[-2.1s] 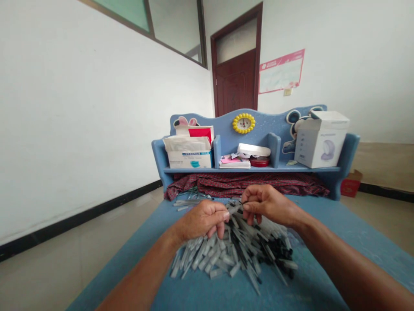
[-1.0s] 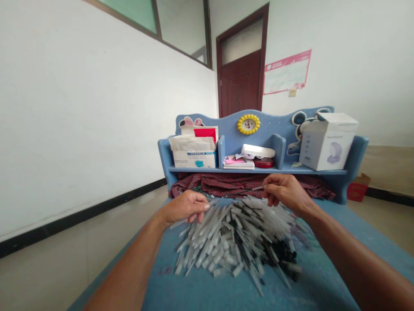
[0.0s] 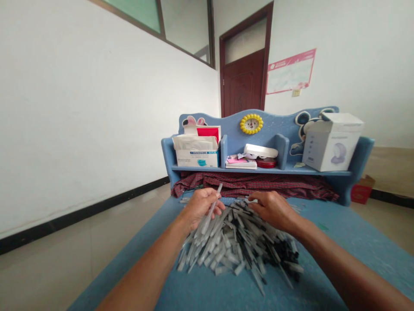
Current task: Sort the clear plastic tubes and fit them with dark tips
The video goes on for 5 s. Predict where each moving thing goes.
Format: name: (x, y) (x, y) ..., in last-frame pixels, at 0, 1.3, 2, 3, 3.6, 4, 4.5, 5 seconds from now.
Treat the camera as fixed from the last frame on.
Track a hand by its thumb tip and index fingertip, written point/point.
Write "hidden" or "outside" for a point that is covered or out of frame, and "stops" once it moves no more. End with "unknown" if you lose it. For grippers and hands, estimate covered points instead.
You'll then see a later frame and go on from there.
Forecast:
clear plastic tube: (213, 205) (217, 185) (220, 256) (219, 295) hidden hidden hidden hidden
left hand: (222, 195)/(221, 200) (224, 171)/(223, 177) (226, 205)/(221, 210) (205, 300)/(205, 306) (176, 261)/(177, 269) (190, 239)/(188, 242) (183, 211)/(184, 213) (195, 207)/(198, 207)
right hand: (251, 204)/(249, 206) (238, 206)/(244, 217) (241, 209)/(248, 213) (233, 236)/(241, 243) (232, 238)/(241, 245) (232, 241)/(240, 248) (233, 236)/(240, 244) (239, 221)/(246, 229)

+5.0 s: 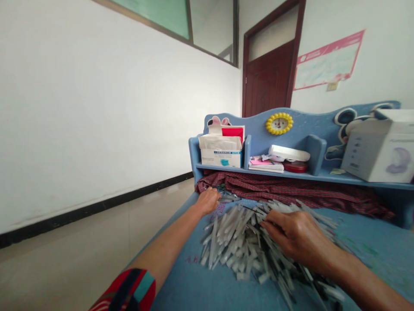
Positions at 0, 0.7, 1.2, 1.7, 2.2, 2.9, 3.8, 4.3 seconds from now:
clear plastic tube: hidden (264, 197) (260, 205) (259, 207) (259, 207) (259, 207) (258, 208) (229, 194)
left hand: (218, 202)/(220, 203) (257, 205)/(260, 202) (251, 212)/(253, 209) (251, 211)/(252, 210) (251, 211)/(252, 210) (251, 211)/(252, 211) (250, 211)/(252, 215) (227, 197)/(224, 205)
right hand: (265, 223)/(273, 234) (281, 189)/(286, 208) (273, 205)/(285, 218) (273, 208)/(278, 210) (273, 209)/(276, 210) (271, 209)/(274, 208) (276, 206)/(277, 201) (289, 195)/(287, 193)

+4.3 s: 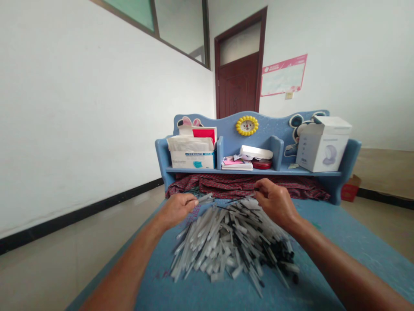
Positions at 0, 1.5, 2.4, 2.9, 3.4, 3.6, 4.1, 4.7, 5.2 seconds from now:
clear plastic tube: (202, 200) (216, 198) (209, 199) (208, 201) (191, 197) (184, 193) (201, 203) hidden hidden
left hand: (200, 203)/(197, 212) (216, 206)/(215, 208) (212, 202)/(213, 200) (211, 198)/(212, 198) (193, 181)/(194, 189) (179, 166)/(177, 176) (210, 206)/(204, 216) (202, 204)/(198, 210) (195, 209)/(198, 208)
right hand: (256, 193)/(254, 191) (283, 248)/(276, 240) (214, 225)/(219, 241) (211, 226)/(220, 241) (193, 213)/(190, 231) (178, 219)/(173, 241) (225, 221)/(231, 217) (229, 210)/(235, 219) (237, 211)/(245, 222)

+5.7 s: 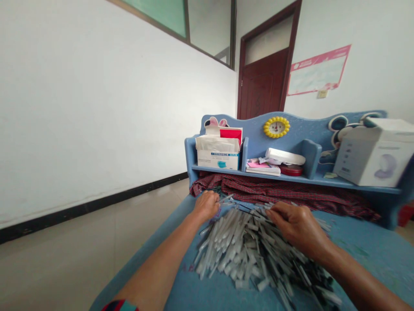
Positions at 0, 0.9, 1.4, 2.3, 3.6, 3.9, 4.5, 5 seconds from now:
clear plastic tube: (224, 200) (259, 210) (260, 210) (260, 209) (258, 210) (259, 213) (225, 199) (232, 200)
thin dark pen refill: hidden hidden hidden hidden hidden hidden (266, 203) (281, 214)
left hand: (219, 205)/(219, 206) (248, 216)/(248, 218) (249, 216)/(249, 217) (247, 215)/(248, 218) (248, 214)/(246, 223) (250, 218)/(248, 224) (222, 203)/(219, 206) (228, 205)/(225, 207)
right hand: (268, 212)/(273, 223) (272, 203)/(279, 215) (273, 201)/(280, 216) (273, 205)/(274, 209) (276, 205)/(277, 206) (276, 208)/(274, 204) (285, 198)/(279, 195) (296, 213)/(293, 218)

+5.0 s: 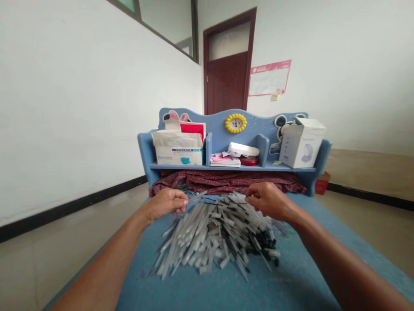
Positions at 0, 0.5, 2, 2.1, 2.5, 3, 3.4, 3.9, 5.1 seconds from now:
clear plastic tube: (195, 198) (203, 190) (195, 189) (194, 190) (191, 194) hidden hidden hidden hidden
left hand: (191, 203)/(188, 206) (201, 199)/(199, 198) (197, 172)/(197, 179) unknown
right hand: (249, 200)/(248, 204) (267, 237)/(261, 233) (193, 195)/(192, 214) (191, 207)/(194, 227) (251, 223)/(260, 235) (263, 234)/(269, 241) (264, 233)/(272, 245) (239, 218)/(248, 229) (242, 196)/(251, 213)

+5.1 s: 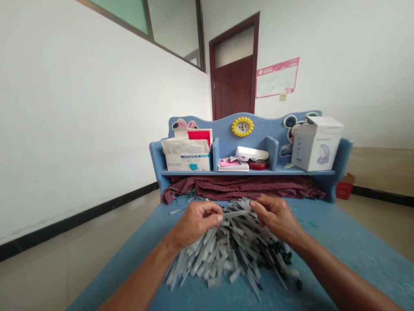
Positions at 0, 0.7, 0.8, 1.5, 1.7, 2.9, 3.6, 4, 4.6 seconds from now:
clear plastic tube: (235, 213) (236, 212) (236, 216) (237, 217) (237, 217) (238, 215) (237, 215) (239, 214) (208, 203)
left hand: (222, 219)/(222, 222) (223, 220)/(222, 218) (225, 224)/(225, 224) (228, 222)/(221, 235) (229, 223)/(222, 235) (227, 221)/(223, 233) (227, 220)/(222, 232) (226, 221)/(222, 232) (201, 209)/(196, 216)
right hand: (251, 203)/(261, 221) (251, 201)/(262, 220) (250, 203)/(262, 222) (251, 209)/(260, 222) (251, 210)/(258, 220) (251, 212)/(251, 210) (252, 212)/(254, 215) (257, 208)/(258, 203) (264, 195)/(267, 193)

